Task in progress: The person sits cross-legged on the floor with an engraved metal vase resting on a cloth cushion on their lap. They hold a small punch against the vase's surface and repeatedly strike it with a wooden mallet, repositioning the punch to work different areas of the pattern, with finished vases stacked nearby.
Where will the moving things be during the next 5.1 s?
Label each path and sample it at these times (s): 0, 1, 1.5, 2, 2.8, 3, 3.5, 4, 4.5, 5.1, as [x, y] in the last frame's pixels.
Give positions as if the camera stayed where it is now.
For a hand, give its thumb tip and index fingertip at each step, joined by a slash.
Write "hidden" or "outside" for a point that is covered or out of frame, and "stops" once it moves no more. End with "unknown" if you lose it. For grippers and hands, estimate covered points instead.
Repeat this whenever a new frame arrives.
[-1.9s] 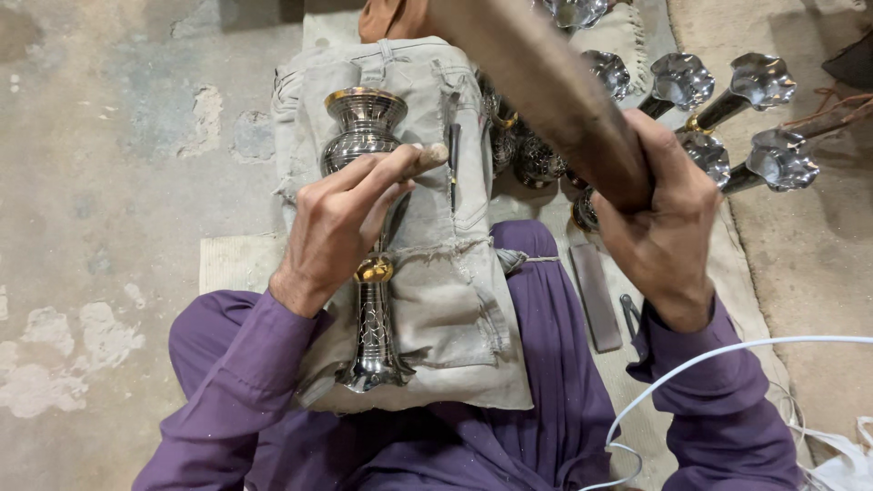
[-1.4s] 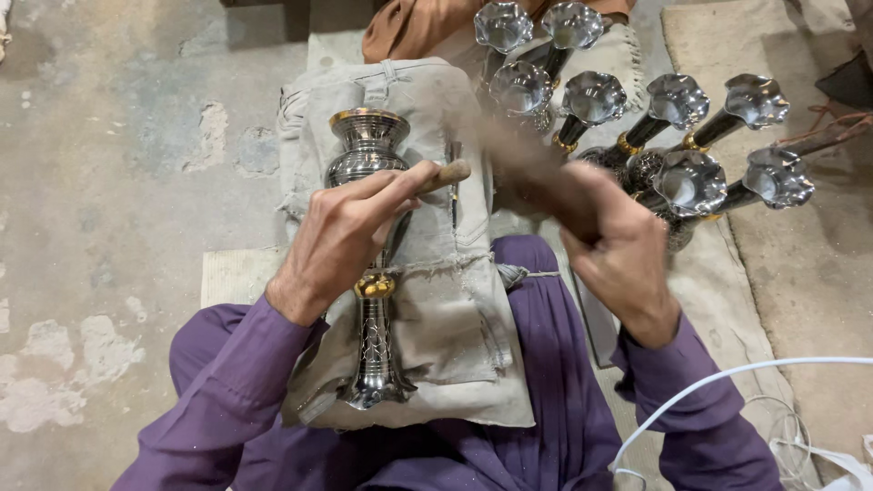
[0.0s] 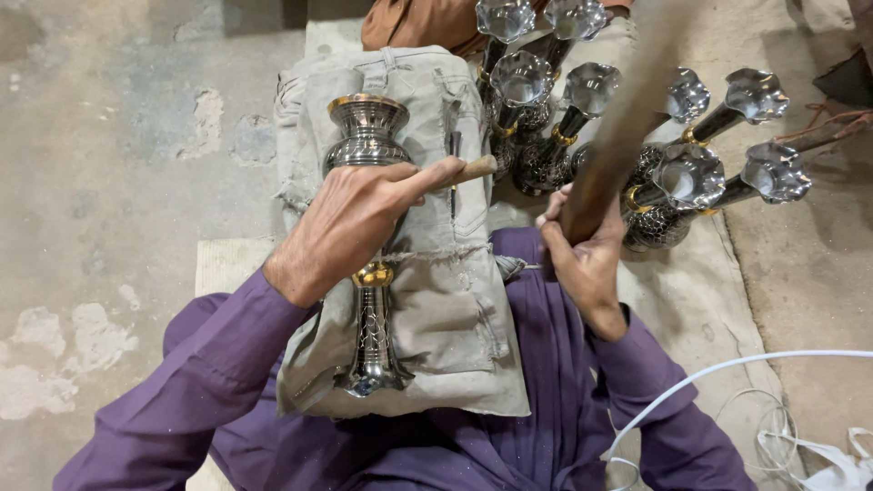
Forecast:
wooden mallet stick: [621, 130] [620, 230] [605, 174] [558, 177] [597, 98] [681, 93] [479, 101] [457, 125] [407, 142] [457, 118]
small engraving punch: [453, 175] [392, 100] [461, 161] [469, 178] [435, 147] [432, 146] [397, 165] [373, 166] [380, 181] [412, 160]
left hand: [400, 189]/[458, 150] [399, 156]/[390, 74] [431, 176]/[466, 144] [435, 186]/[480, 160] [411, 180]/[427, 122] [413, 181]/[424, 123] [400, 187]/[387, 147] [388, 180]/[363, 141] [399, 186]/[378, 158] [409, 182]/[404, 143]
right hand: [549, 218]/[567, 183] [532, 279]/[543, 270] [524, 261]/[541, 240] [524, 249]/[543, 243] [570, 205]/[606, 164] [594, 185]/[638, 131] [580, 184]/[560, 126] [594, 175]/[564, 104] [554, 178]/[540, 113] [562, 161]/[557, 104]

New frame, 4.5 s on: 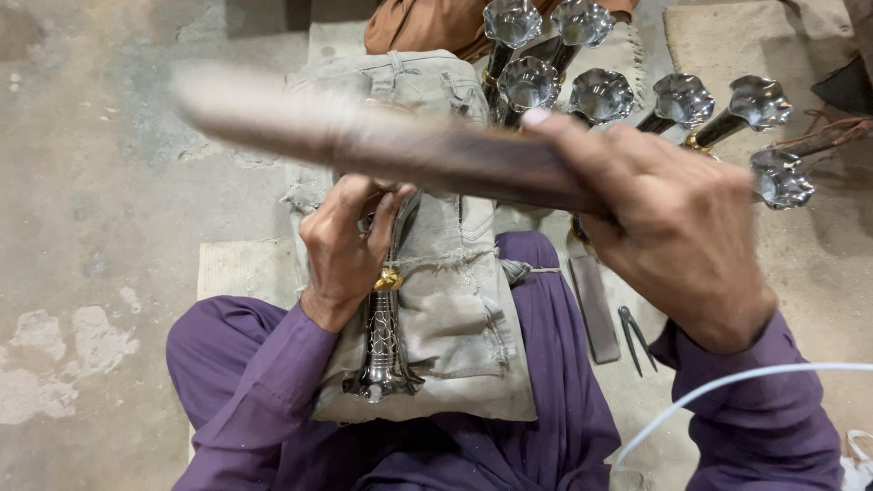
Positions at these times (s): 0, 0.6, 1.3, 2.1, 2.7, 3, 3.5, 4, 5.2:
wooden mallet stick: [416, 147] [465, 124] [540, 122] [534, 163] [588, 134] [606, 150] [572, 180] [538, 187] [532, 124]
small engraving punch: [386, 185] [418, 164] [436, 171] [450, 171] [444, 145] [471, 168] [478, 188] [467, 175] [451, 144]
left hand: [405, 190]/[384, 162] [415, 187]/[411, 147] [419, 196]/[432, 152] [419, 193]/[445, 151] [429, 183]/[448, 124] [436, 189]/[480, 154] [440, 185]/[486, 169] [433, 187]/[471, 156] [425, 170]/[448, 122]
right hand: [562, 183]/[550, 120] [569, 166]/[566, 110] [597, 213]/[599, 151] [589, 228]/[591, 185] [565, 248]/[602, 185] [544, 242]/[560, 231] [519, 253]/[534, 238] [525, 256]/[535, 242] [583, 219]/[583, 179]

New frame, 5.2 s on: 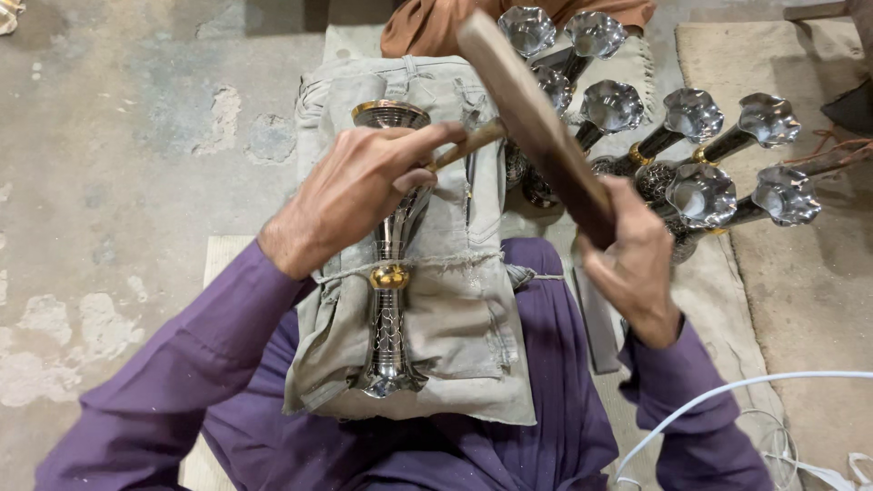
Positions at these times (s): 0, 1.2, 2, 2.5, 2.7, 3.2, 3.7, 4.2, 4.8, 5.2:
wooden mallet stick: [542, 132] [373, 125] [447, 127] [460, 150] [459, 108] [470, 82] [524, 78] [606, 90] [626, 143] [567, 161]
small engraving punch: [461, 149] [392, 181] [391, 175] [389, 183] [401, 163] [411, 155] [427, 155] [438, 156] [438, 129] [469, 163]
left hand: [434, 173]/[459, 126] [406, 187]/[383, 160] [412, 184]/[386, 158] [409, 188]/[387, 178] [408, 180]/[390, 146] [411, 178]/[400, 135] [418, 179]/[417, 131] [427, 184]/[432, 135] [420, 166]/[446, 108] [435, 188]/[471, 147]
right hand: [589, 228]/[591, 188] [558, 166]/[542, 117] [585, 157]/[568, 96] [574, 161]/[544, 103] [581, 152]/[573, 93] [594, 141]/[577, 86] [609, 149]/[604, 97] [606, 189]/[621, 138] [556, 240]/[579, 198] [530, 249]/[550, 228]

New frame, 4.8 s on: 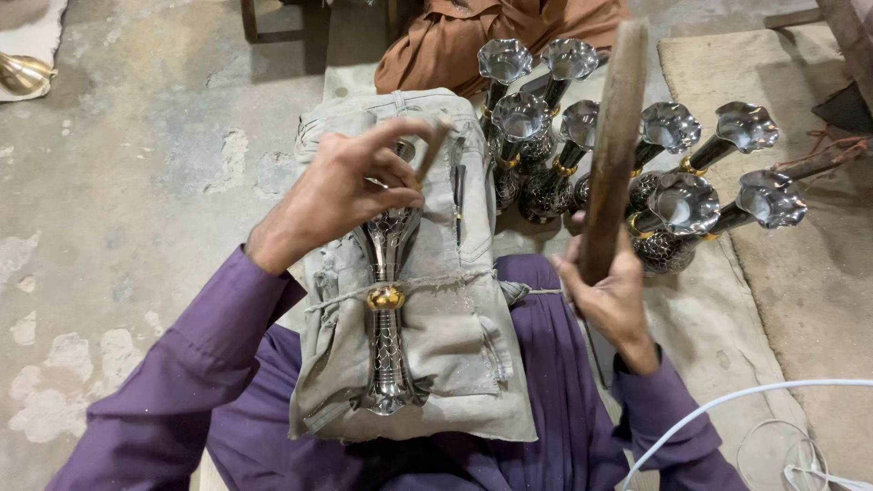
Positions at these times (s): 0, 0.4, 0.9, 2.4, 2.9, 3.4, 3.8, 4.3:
wooden mallet stick: [614, 157] [559, 177] [534, 199] [540, 216] [549, 202] [557, 150] [534, 130] [506, 88]
small engraving punch: [428, 155] [459, 186] [465, 202] [474, 211] [465, 178] [433, 155] [424, 155] [413, 153]
left hand: [413, 192]/[434, 135] [428, 211]/[461, 170] [426, 205]/[466, 189] [430, 207]/[476, 192] [432, 187]/[466, 165] [414, 194]/[429, 142] [414, 194]/[419, 146] [413, 195]/[403, 143]
right hand: [554, 255]/[574, 213] [530, 265]/[547, 243] [524, 260]/[543, 250] [527, 262]/[538, 255] [543, 267]/[554, 247] [570, 239]/[595, 185] [616, 176]/[616, 120] [600, 136]/[592, 75]

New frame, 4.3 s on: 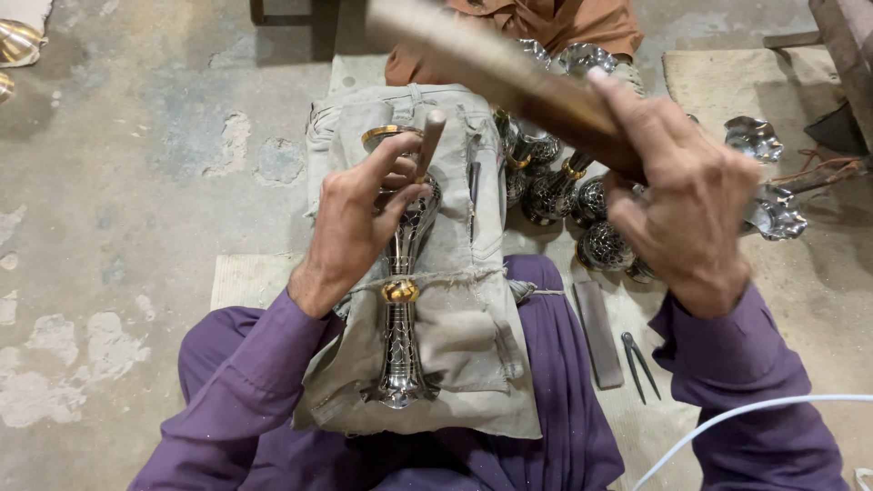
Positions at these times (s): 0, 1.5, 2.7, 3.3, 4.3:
wooden mallet stick: [525, 89] [553, 199] [629, 222] [593, 200] [547, 198]
small engraving punch: [427, 147] [488, 202] [487, 204] [484, 188] [437, 190]
left hand: [424, 190]/[419, 138] [452, 212]/[491, 183] [454, 220]/[491, 191] [452, 207]/[491, 170] [426, 223]/[430, 171]
right hand: [615, 142]/[614, 81] [558, 260]/[567, 242] [554, 270]/[567, 255] [567, 263]/[580, 230] [558, 262]/[575, 205]

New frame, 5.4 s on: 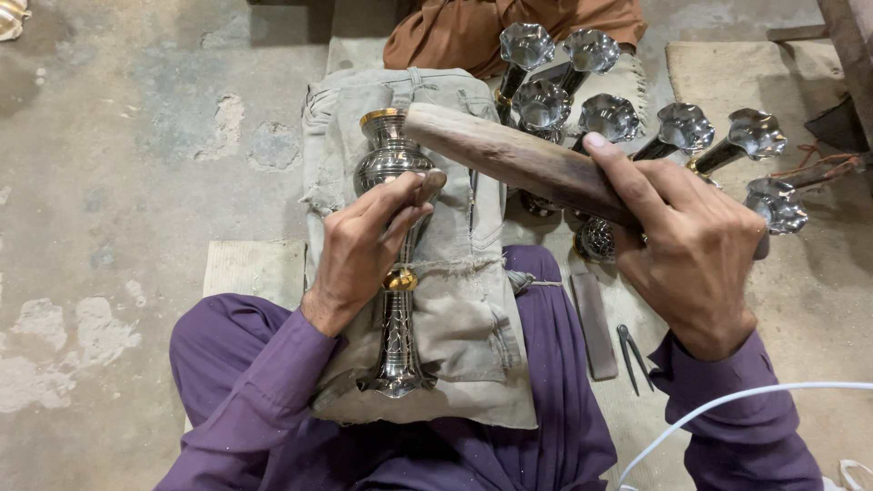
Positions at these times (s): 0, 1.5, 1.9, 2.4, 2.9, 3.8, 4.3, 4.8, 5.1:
wooden mallet stick: [552, 170] [568, 207] [525, 182] [543, 180] [675, 209] [555, 179] [589, 154] [565, 199] [574, 222]
small engraving punch: [427, 190] [453, 174] [434, 181] [430, 187] [413, 144] [468, 187] [459, 176] [480, 197] [485, 196]
left hand: [423, 210]/[419, 173] [438, 204]/[458, 149] [424, 210]/[425, 163] [426, 214]/[423, 168] [414, 196]/[409, 126] [439, 211]/[468, 169] [439, 213]/[454, 158] [444, 210]/[483, 180] [449, 207]/[487, 181]
right hand: [619, 191]/[601, 149] [571, 270]/[581, 210] [577, 232]/[560, 179] [608, 194]/[588, 151] [523, 267]/[550, 240] [612, 223]/[626, 175] [598, 234]/[626, 172] [594, 247]/[614, 212] [584, 269]/[599, 233]

